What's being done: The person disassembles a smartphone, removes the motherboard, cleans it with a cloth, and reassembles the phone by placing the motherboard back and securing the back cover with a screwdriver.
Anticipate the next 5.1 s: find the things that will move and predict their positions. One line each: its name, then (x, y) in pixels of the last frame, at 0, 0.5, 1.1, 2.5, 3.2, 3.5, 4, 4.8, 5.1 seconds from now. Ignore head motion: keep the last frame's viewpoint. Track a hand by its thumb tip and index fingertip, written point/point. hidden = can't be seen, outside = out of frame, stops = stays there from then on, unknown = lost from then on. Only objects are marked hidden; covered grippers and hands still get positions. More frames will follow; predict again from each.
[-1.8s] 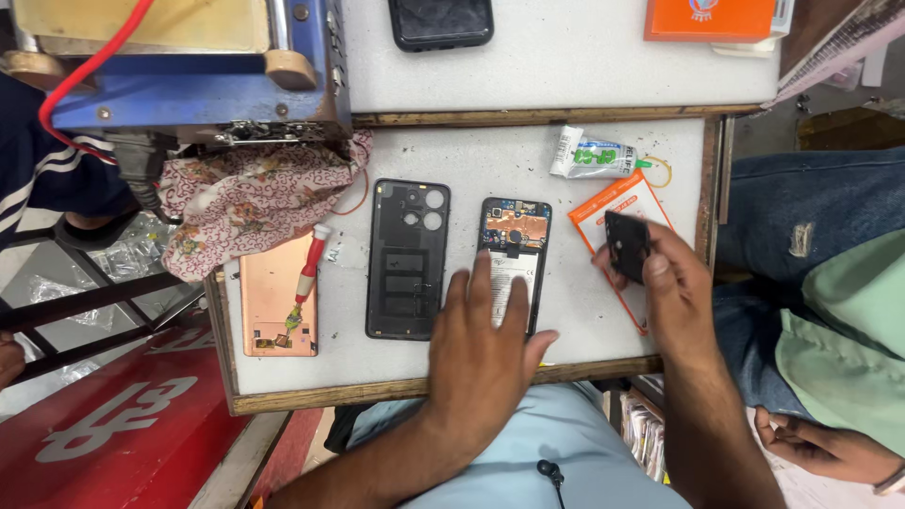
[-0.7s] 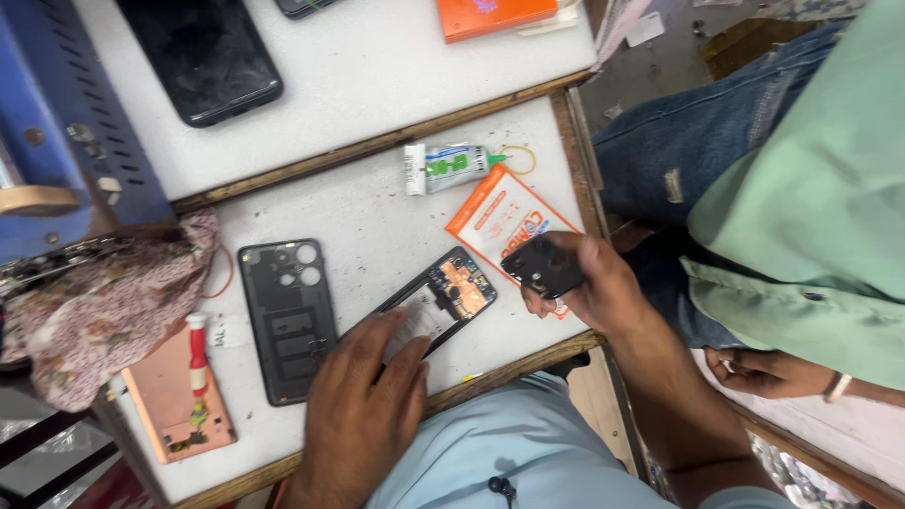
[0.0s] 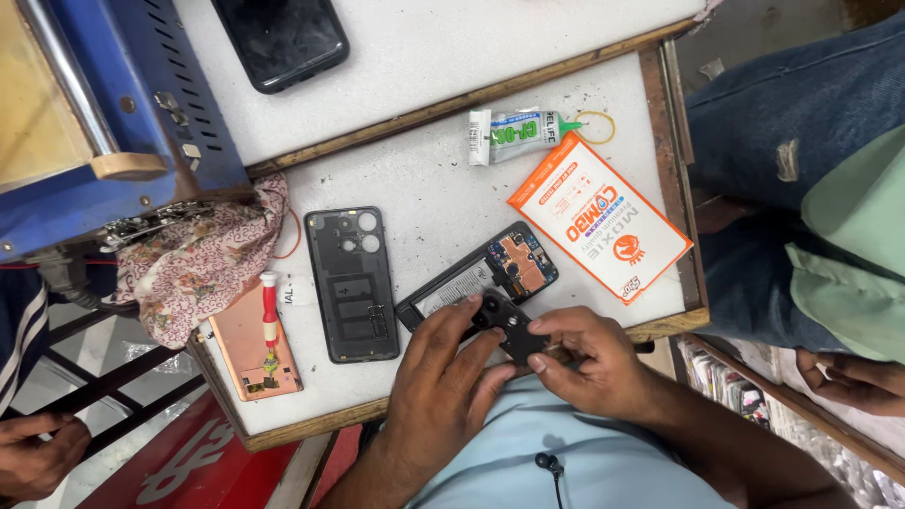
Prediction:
opened black smartphone body: (477, 280) (477, 288) (492, 296) (480, 285) (477, 292) (476, 295) (480, 292) (480, 298) (475, 298)
black motherboard cover with camera lenses: (508, 327) (518, 339) (547, 277) (533, 262) (526, 267) (526, 274) (532, 272) (529, 278) (520, 276)
left hand: (513, 381)/(495, 330) (521, 389)/(511, 331) (534, 329)/(536, 276) (519, 314)/(520, 273) (527, 310)/(520, 273) (526, 305)/(516, 269) (523, 309)/(521, 274) (518, 335)/(519, 295) (513, 334)/(510, 294)
right hand: (535, 364)/(533, 325) (534, 376)/(537, 323) (597, 274)/(593, 230) (552, 295)/(539, 252) (545, 305)/(535, 255) (556, 330)/(548, 294) (543, 334)/(547, 306) (542, 348)/(539, 308) (537, 341)/(531, 304)

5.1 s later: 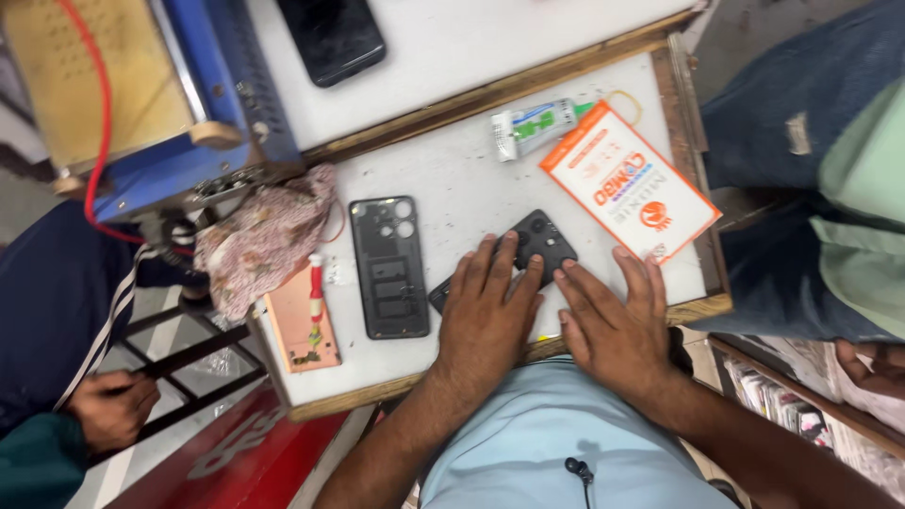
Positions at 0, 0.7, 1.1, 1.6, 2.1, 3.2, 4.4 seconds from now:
opened black smartphone body: (502, 269) (503, 280) (503, 280) (503, 280) (503, 280) (508, 280) (499, 289)
red and white screwdriver: (317, 300) (287, 294) (338, 282) (329, 281) (399, 309) (490, 254) hidden
left hand: (537, 302)/(534, 261) (316, 298)/(278, 286) (356, 280)/(292, 257) (352, 278)/(279, 259) (424, 307)/(349, 279) (515, 253)/(483, 228) (531, 267)/(553, 248)
right hand: (563, 314)/(556, 275) (536, 319)/(542, 274) (536, 314)/(538, 275) (534, 311)/(528, 281) (473, 326)/(473, 298) (538, 298)/(537, 257) (543, 300)/(538, 261)

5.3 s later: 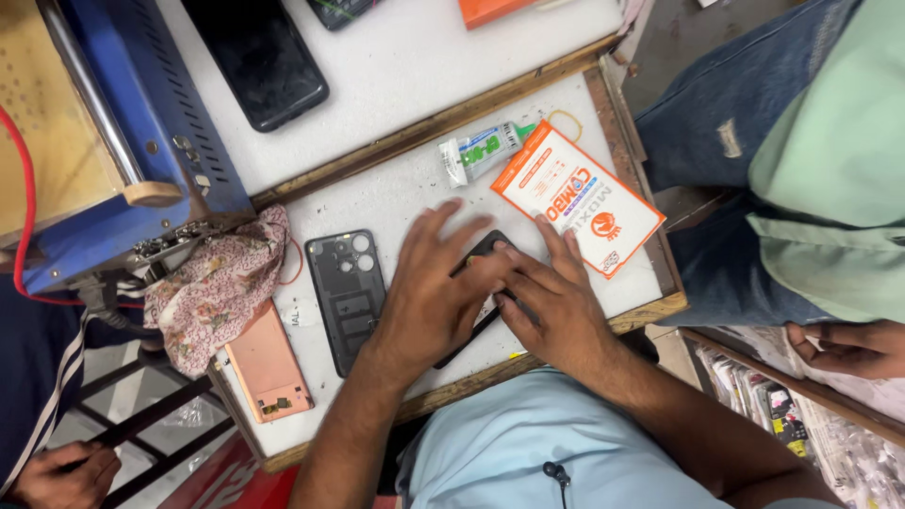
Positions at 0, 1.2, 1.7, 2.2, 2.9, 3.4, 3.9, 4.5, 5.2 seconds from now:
red and white screwdriver: hidden hidden (427, 281) (436, 284) (272, 352) (276, 344) (401, 317) (425, 305) (480, 332)
left hand: (481, 282)/(503, 256) (472, 263)/(479, 226) (431, 281)/(384, 234) (446, 287)/(402, 241) (304, 334)/(224, 343) (297, 333)/(226, 339) (415, 318)/(351, 293) (447, 309)/(388, 277) (497, 325)/(468, 329)
right hand: (500, 302)/(493, 262) (495, 295)/(484, 264) (503, 303)/(499, 282) (496, 306)/(494, 288) (498, 289)/(483, 279) (508, 281)/(498, 276) (517, 282)/(510, 270) (493, 312)/(497, 296) (503, 310)/(503, 296)

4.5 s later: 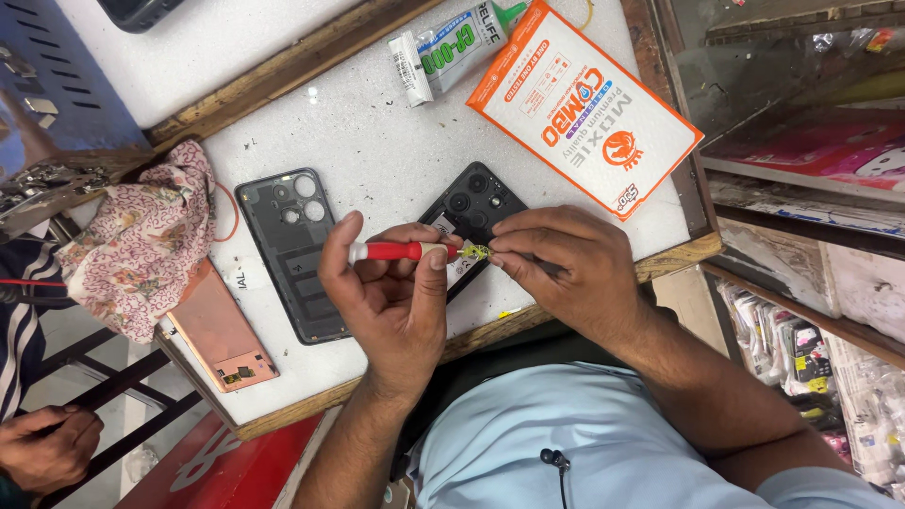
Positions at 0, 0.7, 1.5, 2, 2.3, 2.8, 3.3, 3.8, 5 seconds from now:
red and white screwdriver: (412, 252) (476, 281) (441, 247) (450, 251) (454, 259) (456, 260) (455, 257) (452, 257) (486, 255)
left hand: (439, 256)/(364, 217) (498, 274)/(459, 276) (463, 241)/(408, 216) (471, 245)/(425, 227) (478, 252)/(433, 244) (478, 251)/(430, 242) (477, 251)/(431, 238) (473, 252)/(426, 240) (505, 271)/(546, 255)
right hand: (495, 260)/(499, 241) (507, 259)/(507, 242) (552, 227)/(537, 201) (551, 230)/(536, 204) stops

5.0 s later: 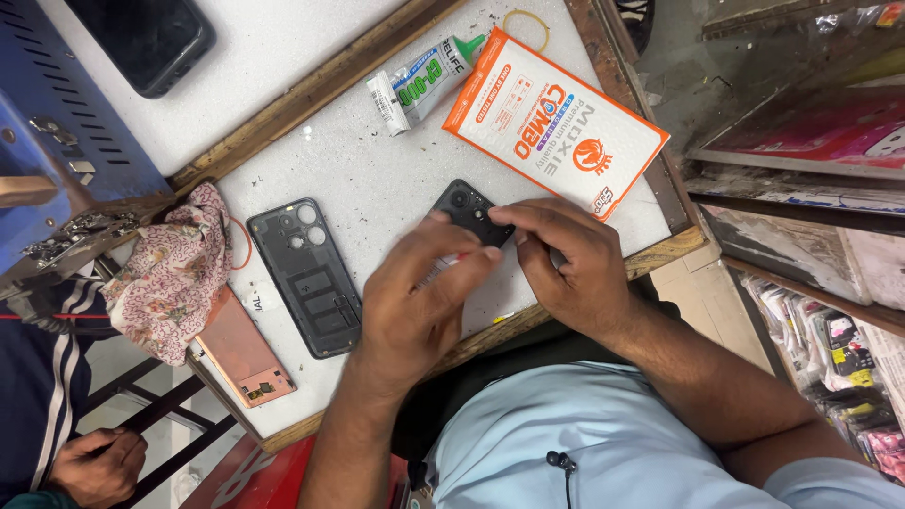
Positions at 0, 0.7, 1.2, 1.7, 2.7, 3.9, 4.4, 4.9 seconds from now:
opened black smartphone body: (441, 253) (439, 254) (434, 254) (424, 264) (426, 260) (442, 273) stops
black motherboard cover with camera lenses: (471, 216) (470, 216) (470, 214) (465, 214) (455, 216) (471, 238) stops
red and white screwdriver: (452, 257) hidden hidden (462, 261) (278, 329) (419, 287) (444, 293) (488, 311)
left hand: (477, 271)/(504, 251) (476, 259)/(483, 238) (480, 275)/(488, 251) (470, 284)/(496, 267) (309, 321)/(221, 328) (451, 285)/(378, 262) (473, 283)/(418, 276) (514, 333)/(525, 324)
right hand: (528, 230)/(498, 208) (523, 229)/(496, 208) (528, 230)/(500, 207) (522, 241)/(496, 215) (510, 235)/(490, 222) (536, 240)/(509, 224) (533, 240)/(510, 224) (538, 246)/(515, 229)

